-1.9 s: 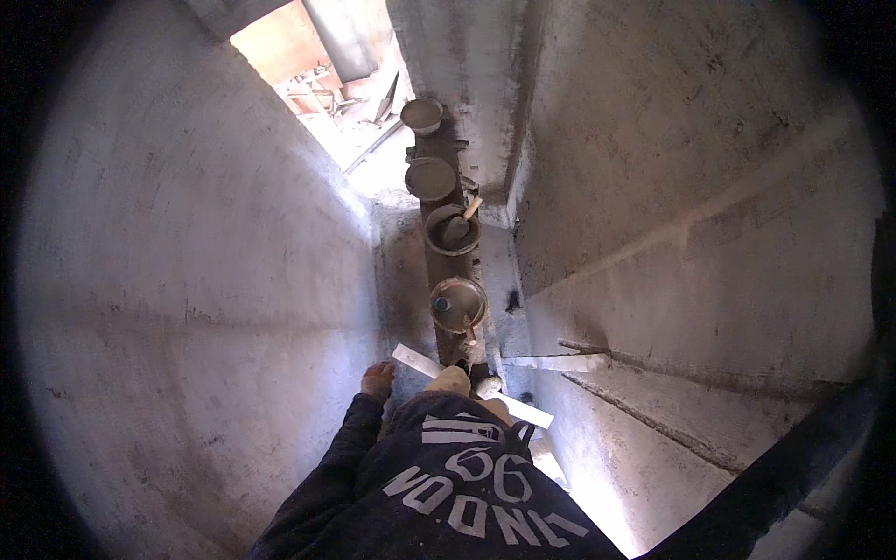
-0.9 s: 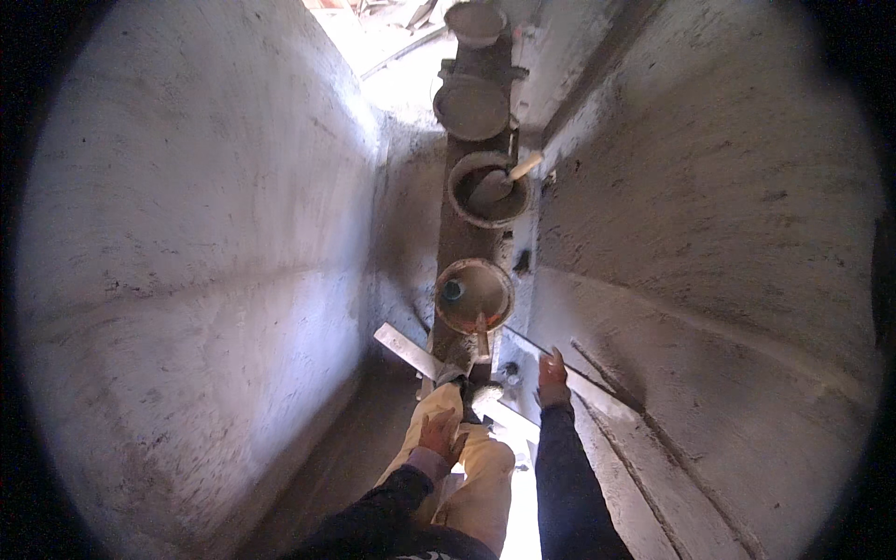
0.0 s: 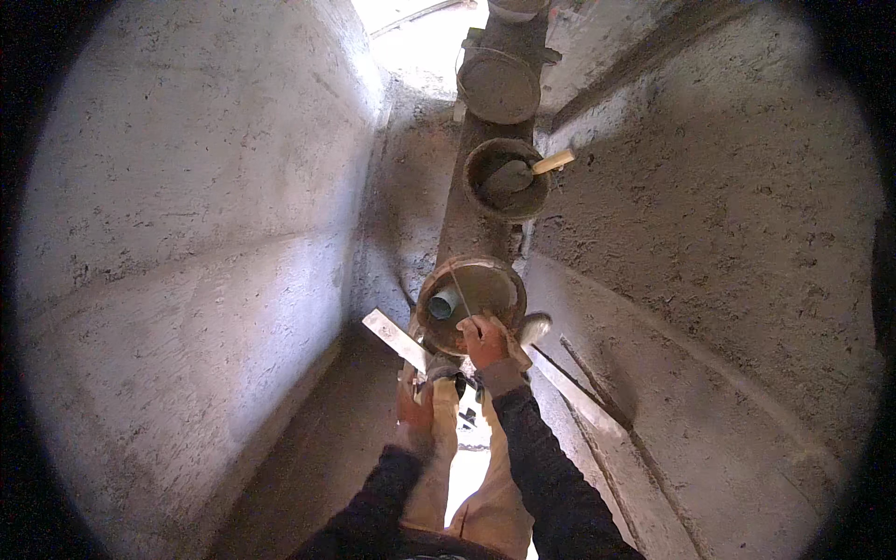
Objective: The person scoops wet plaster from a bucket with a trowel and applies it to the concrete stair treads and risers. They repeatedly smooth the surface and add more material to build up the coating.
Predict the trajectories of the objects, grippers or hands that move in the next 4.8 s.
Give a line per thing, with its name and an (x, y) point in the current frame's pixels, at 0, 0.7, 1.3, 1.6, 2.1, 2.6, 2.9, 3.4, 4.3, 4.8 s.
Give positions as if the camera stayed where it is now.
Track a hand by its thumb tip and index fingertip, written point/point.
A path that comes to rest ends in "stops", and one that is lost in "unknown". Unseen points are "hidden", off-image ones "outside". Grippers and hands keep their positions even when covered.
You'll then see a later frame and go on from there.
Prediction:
orange water bucket: (472, 305) (489, 239) (508, 222) (502, 247) (574, 325) (510, 425) (436, 447) (439, 454) hidden hidden
left hand: (434, 393)/(421, 376) (469, 324)/(462, 301) (475, 316)/(477, 291) (446, 334)/(452, 327) (428, 263)/(436, 248) (448, 217)/(442, 201) (416, 180)/(412, 173) (401, 166)/(397, 159) (379, 250)/(376, 233) (418, 214)/(410, 211)
right hand: (464, 323)/(460, 326) (486, 260)/(485, 265) (492, 239)/(495, 245) (498, 276)/(497, 280) (534, 359)/(529, 358) (476, 456)/(478, 453) (424, 485)/(419, 486) (422, 480)/(414, 480) (569, 287)/(587, 281) (553, 179)/(554, 177)

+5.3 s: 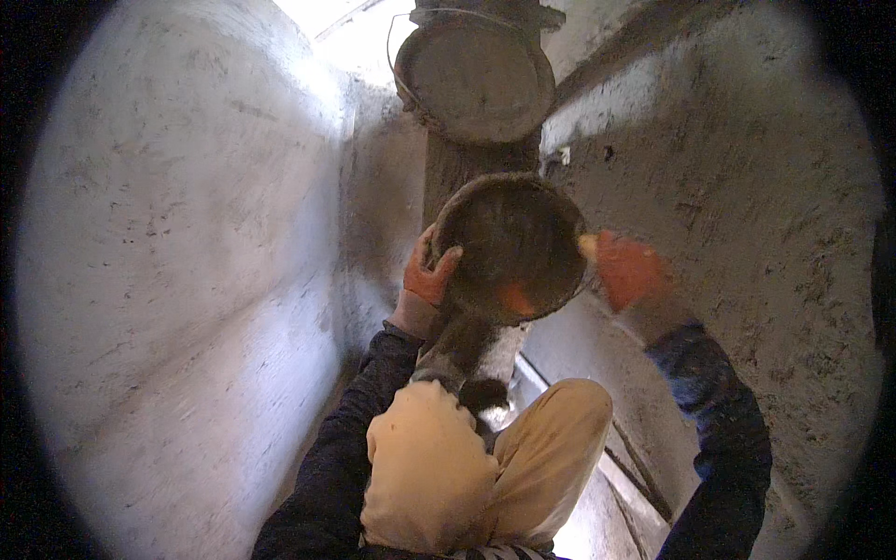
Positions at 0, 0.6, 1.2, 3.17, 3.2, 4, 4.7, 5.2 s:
dark plaster-caked mixing bucket: (510, 248) (501, 263) (500, 268) (474, 253) (473, 252) (467, 247) (479, 245) (468, 250)
trowel with wooden handle: (577, 245) (549, 315) (556, 274) (518, 119) (513, 119) (517, 132) (539, 269) (548, 145)
left hand: (457, 251)/(441, 227) (461, 251)/(448, 223) (454, 260)/(442, 233) (423, 237)/(420, 221) (423, 235)/(419, 220) (412, 230)/(414, 217) (407, 221)/(421, 210) (394, 228)/(417, 218)
right hand: (600, 265)/(605, 249) (576, 348)/(582, 315) (576, 303)/(582, 287) (527, 129)/(549, 121) (524, 127)/(546, 122) (533, 137)/(542, 152) (583, 297)/(593, 287) (646, 218)/(650, 178)

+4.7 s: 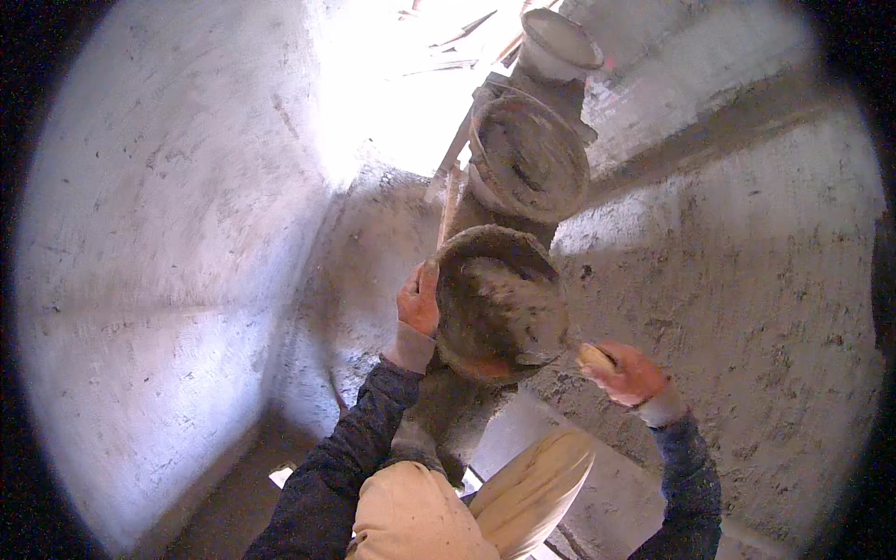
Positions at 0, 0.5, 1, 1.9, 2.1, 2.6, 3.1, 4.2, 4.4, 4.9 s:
trowel with wooden handle: (557, 333) (603, 220) (559, 129) (572, 225) (560, 236) (557, 218) (582, 184) (528, 351) (541, 341) (524, 363)
plaster supply bucket with wire handle: (528, 157) (528, 157) (528, 158) (541, 176) (546, 178) (533, 169) stops
left hand: (432, 264)/(441, 262) (415, 267)/(433, 268) (491, 139)/(470, 137) (515, 172)/(495, 146) (522, 176)/(501, 150) (483, 143)/(483, 141) (389, 242)/(403, 215) (423, 346)/(429, 326) (409, 339)/(413, 320) (396, 339)/(402, 322)
right hand: (588, 366)/(595, 360) (659, 295)/(666, 263) (582, 137)/(568, 120) (573, 240)/(588, 235) (558, 252)/(571, 249) (572, 243)/(571, 254) (606, 231)/(604, 247) (547, 386)/(548, 369) (569, 379)/(575, 356) (553, 402)/(557, 386)

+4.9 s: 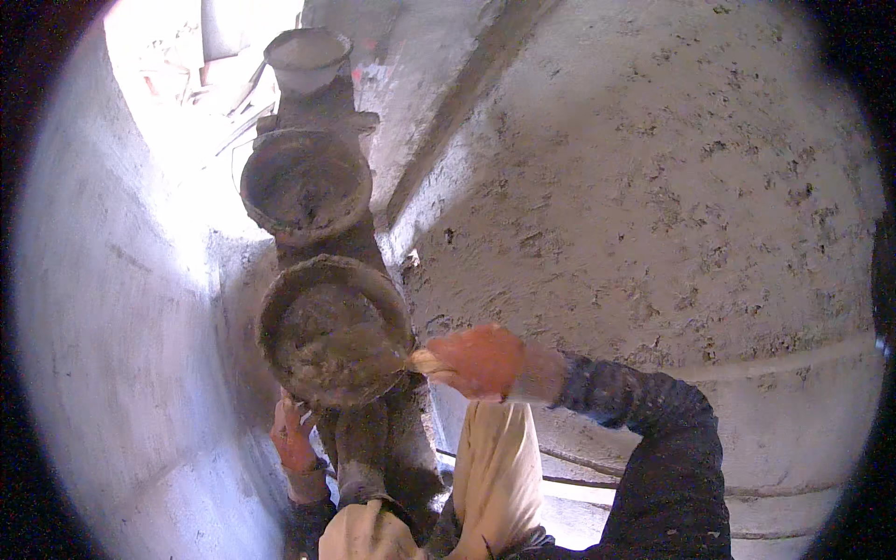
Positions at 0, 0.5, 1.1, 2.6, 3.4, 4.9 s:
trowel with wooden handle: (385, 361) (360, 290) (379, 348) (342, 193) (335, 217) (389, 349)
left hand: (285, 403)/(287, 385) (291, 399)/(288, 380) (300, 387)/(303, 378) (300, 389)/(299, 385) (304, 391)/(303, 389) (316, 406)/(299, 389)
right hand: (434, 378)/(430, 362) (416, 308)/(406, 292) (413, 363)/(417, 349) (359, 201)/(366, 192) (360, 216)/(378, 228) (417, 356)/(415, 341)

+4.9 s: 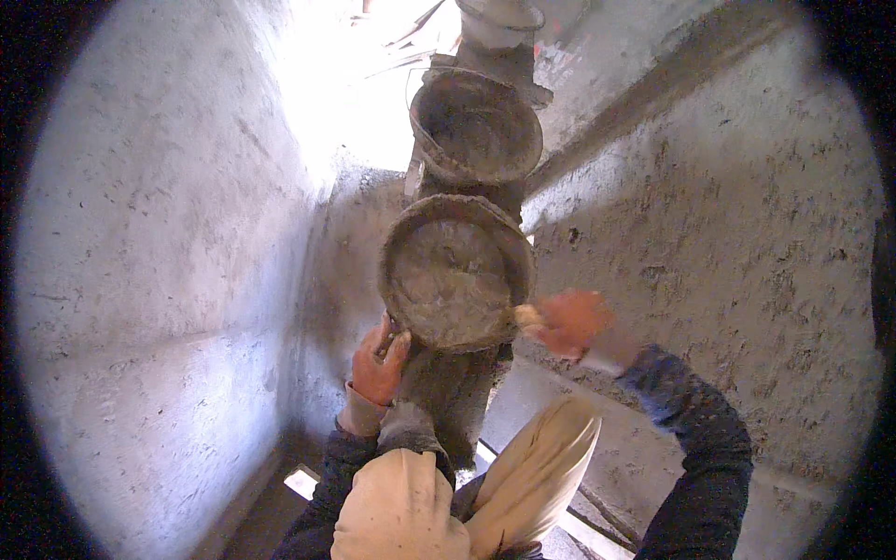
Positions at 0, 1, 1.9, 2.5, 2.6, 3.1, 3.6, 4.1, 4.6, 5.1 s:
dark plaster-caked mixing bucket: (456, 274) (457, 275) (457, 271) (457, 271) (456, 271) (462, 269) (448, 274) (459, 276) (470, 275) (476, 273)
trowel with wooden handle: (504, 314) (488, 286) (485, 275) (506, 278) (518, 272) (600, 253) (508, 261) (493, 311) (524, 281) (502, 317)
left hand: (401, 338)/(389, 315) (406, 339)/(399, 320) (435, 355)/(437, 333) (463, 370)/(467, 336) (465, 367)/(465, 332) (456, 339)/(429, 332) (396, 312)/(366, 291) (416, 291)/(395, 275) (433, 289)/(416, 266) (439, 277)/(424, 253)
right hand: (529, 331)/(531, 316) (519, 335)/(522, 315) (498, 317)/(496, 306) (543, 347)/(553, 313) (555, 352)/(567, 310) (601, 362)/(622, 335) (530, 292)/(528, 273) (510, 346)/(513, 325) (565, 354)/(570, 323) (515, 351)/(524, 338)

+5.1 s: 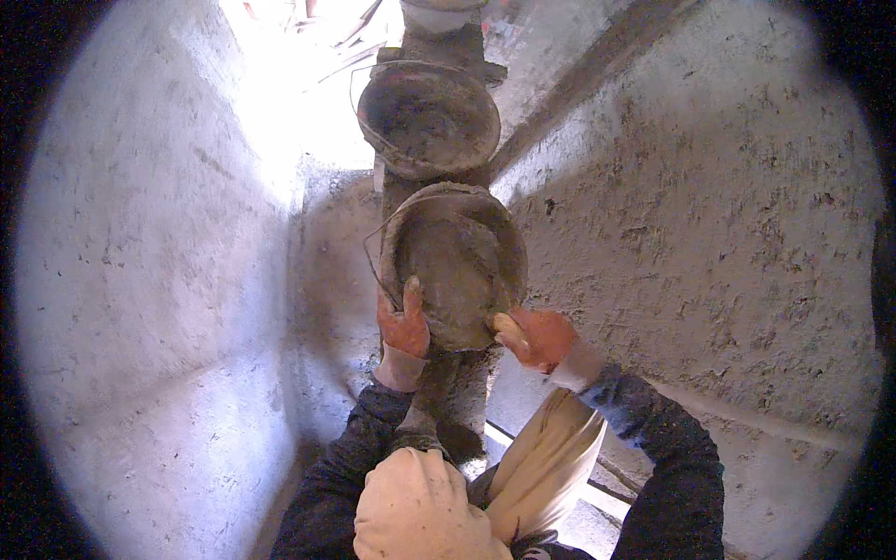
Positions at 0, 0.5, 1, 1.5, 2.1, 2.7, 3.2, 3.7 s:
dark plaster-caked mixing bucket: (452, 266) (436, 263) (438, 264) (442, 263) (447, 263) (412, 262) (420, 261) (457, 258)
trowel with wooden handle: (487, 305) (478, 279) (487, 230) (484, 280) (481, 305) (464, 292) (806, 295) (520, 278)
left hand: (415, 277)/(397, 253) (389, 280)/(374, 268) (394, 282)/(380, 270) (403, 281)/(387, 263) (407, 277)/(386, 258) (393, 320)/(372, 291) (398, 324)/(389, 292) (431, 306)/(411, 278)
right hand: (505, 337)/(512, 323) (521, 345)/(533, 317) (542, 289)/(548, 262) (536, 326)/(541, 288) (515, 336)/(527, 317) (513, 348)/(515, 322) (758, 337)/(764, 331) (559, 311)/(552, 297)

